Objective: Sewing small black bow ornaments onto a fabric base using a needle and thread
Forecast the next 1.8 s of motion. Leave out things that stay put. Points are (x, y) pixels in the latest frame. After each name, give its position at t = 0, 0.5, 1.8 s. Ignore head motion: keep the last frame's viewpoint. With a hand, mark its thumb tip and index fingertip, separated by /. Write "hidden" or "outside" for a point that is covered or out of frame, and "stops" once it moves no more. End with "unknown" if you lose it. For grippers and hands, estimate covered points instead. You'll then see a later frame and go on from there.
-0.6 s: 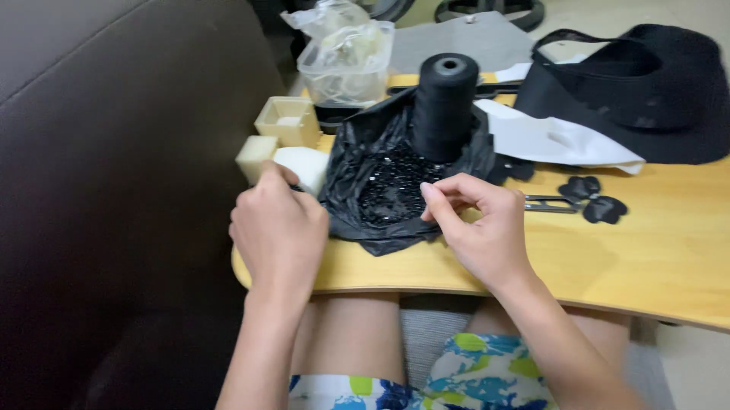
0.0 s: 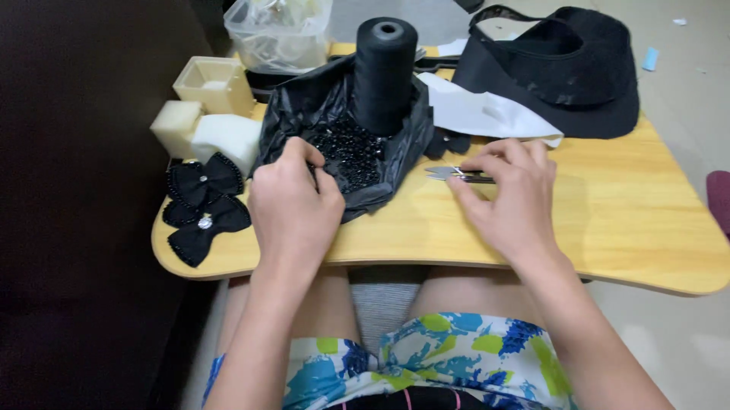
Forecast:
small black fabric bow piece: (311, 173) (341, 179) hidden
left hand: (315, 174)/(316, 167) (343, 177)/(342, 171) (424, 184)/(419, 184)

